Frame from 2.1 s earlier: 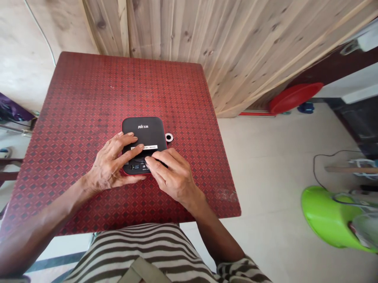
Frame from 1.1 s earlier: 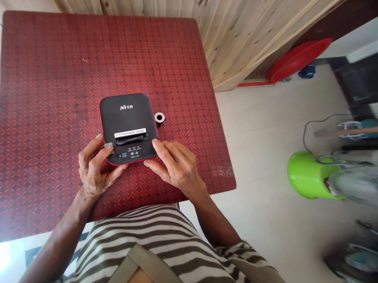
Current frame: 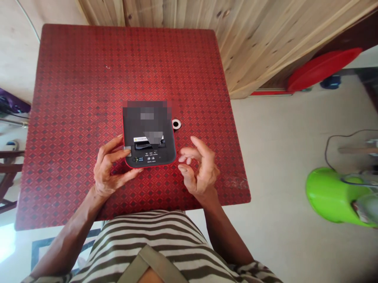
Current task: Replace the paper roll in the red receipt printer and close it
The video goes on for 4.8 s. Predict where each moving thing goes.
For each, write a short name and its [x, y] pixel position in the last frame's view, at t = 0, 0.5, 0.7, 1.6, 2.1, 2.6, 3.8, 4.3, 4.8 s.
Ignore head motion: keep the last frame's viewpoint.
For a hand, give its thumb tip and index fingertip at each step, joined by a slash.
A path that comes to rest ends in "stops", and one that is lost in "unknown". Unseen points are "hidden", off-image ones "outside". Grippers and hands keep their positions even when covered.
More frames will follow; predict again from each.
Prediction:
black paper roll with white ends: [176, 125] [176, 125] [176, 125] [176, 125] [176, 125] [209, 132] [144, 133] [145, 134] hidden
black paper roll with white ends: hidden [145, 132] [143, 131] [181, 154] stops
left hand: [141, 167]/[128, 150] [140, 165]/[128, 151] [140, 165]/[128, 150] [140, 164]/[128, 149] [141, 164]/[128, 149] [141, 166]/[129, 150] [140, 169]/[128, 149] [142, 115]/[128, 67] [149, 171]/[148, 138]
right hand: [179, 164]/[191, 137] [155, 131]/[149, 133] [144, 124]/[141, 127] [177, 158]/[178, 152] [184, 139]/[184, 128] [199, 148]/[197, 133] [153, 143]/[135, 144] [151, 151]/[148, 154] [155, 154]/[148, 153]

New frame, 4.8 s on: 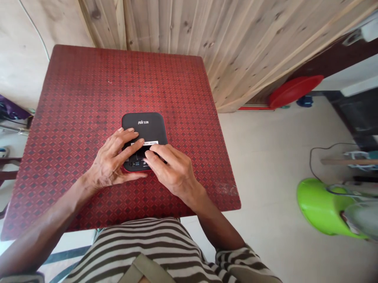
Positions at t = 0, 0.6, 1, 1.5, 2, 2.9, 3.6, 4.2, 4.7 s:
black paper roll with white ends: hidden hidden hidden hidden [142, 140] [188, 113] [171, 135] stops
black paper roll with white ends: [173, 159] [173, 159] [173, 159] [173, 159] [173, 159] [173, 159] [173, 159] [181, 161] [143, 141]
left hand: [145, 176]/[145, 144] [136, 171]/[128, 153] stops
right hand: [151, 159]/[145, 158] [190, 149]/[183, 150] [177, 148]/[174, 153] [181, 148]/[179, 152] [163, 141]/[158, 140] [179, 120]/[185, 111] [170, 142]/[173, 130] [175, 167]/[177, 159] [149, 144]/[141, 140]

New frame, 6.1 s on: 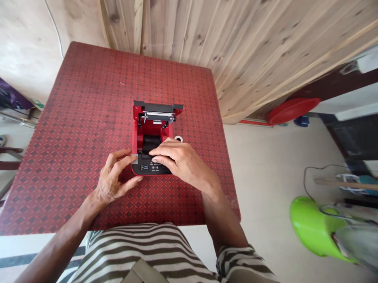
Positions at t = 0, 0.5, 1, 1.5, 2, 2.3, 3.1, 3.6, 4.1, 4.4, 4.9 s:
left hand: [140, 176]/[134, 156] [139, 141]/[136, 117] [152, 147]/[156, 119] [152, 178]/[157, 147] [144, 174]/[142, 155] [142, 173]/[137, 157] stops
right hand: [153, 156]/[147, 157] [156, 148]/[151, 150] [164, 164]/[153, 164] [165, 166]/[155, 162] [189, 170]/[182, 164] [184, 169]/[178, 164] [187, 162]/[182, 158] [148, 135]/[144, 136] [153, 137]/[149, 137] [152, 141]/[146, 132] [153, 133]/[146, 132]

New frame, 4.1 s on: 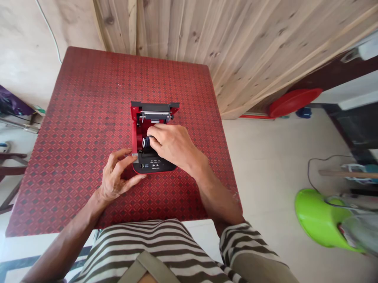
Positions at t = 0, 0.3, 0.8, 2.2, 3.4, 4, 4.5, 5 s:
black paper roll with white ends: [179, 138] [179, 138] [179, 138] [179, 138] [179, 138] [179, 138] [184, 136] [160, 144]
black paper roll with white ends: [149, 142] [150, 139] [148, 138] [179, 158] [186, 165] [179, 160] stops
right hand: [152, 137]/[149, 137] [152, 141]/[146, 132] [152, 133]/[145, 132] [173, 176]/[176, 156] [179, 169]/[181, 163] [183, 163]/[182, 148] [177, 142]/[177, 135] [156, 154]/[156, 142]

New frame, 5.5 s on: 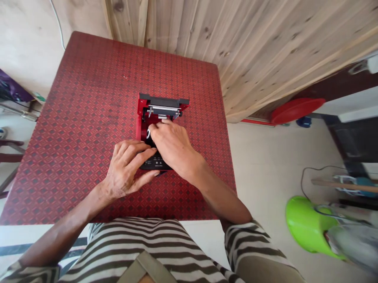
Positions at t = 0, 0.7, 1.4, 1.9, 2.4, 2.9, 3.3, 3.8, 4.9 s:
red and black receipt printer: [158, 134] [159, 135] [159, 136] [159, 138] [158, 141] [157, 140] [157, 140] [157, 141] [157, 138]
black paper roll with white ends: [152, 135] [156, 134] [161, 134] hidden hidden hidden hidden hidden [157, 135]
left hand: [156, 171]/[157, 152] [154, 168]/[157, 151] [161, 107]/[153, 76] [155, 178]/[159, 140] [154, 171]/[157, 140] [147, 169]/[138, 149] [145, 170]/[135, 150] [146, 171]/[137, 153] [148, 171]/[138, 153]
right hand: [155, 132]/[151, 135] [155, 146]/[146, 148] [161, 151]/[155, 155] [162, 161]/[156, 160] [193, 143]/[187, 140] [185, 137]/[172, 129] [186, 142]/[172, 133] [186, 142]/[172, 136] [158, 130]/[152, 134]

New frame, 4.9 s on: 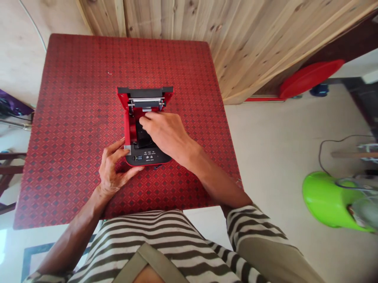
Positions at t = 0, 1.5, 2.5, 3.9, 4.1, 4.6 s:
black paper roll with white ends: [144, 129] [173, 125] stops
black paper roll with white ends: [176, 150] [176, 150] [187, 156] [143, 132] [144, 132] hidden
left hand: [142, 166]/[128, 150] [142, 166]/[128, 145] [144, 166]/[129, 145] [118, 136]/[104, 101] [125, 102]/[122, 70] [149, 173]/[147, 135]
right hand: [146, 124]/[142, 129] [168, 126]/[174, 124] [183, 163]/[180, 152] [149, 144]/[142, 148] [155, 147]/[145, 150] [158, 152]/[149, 153]

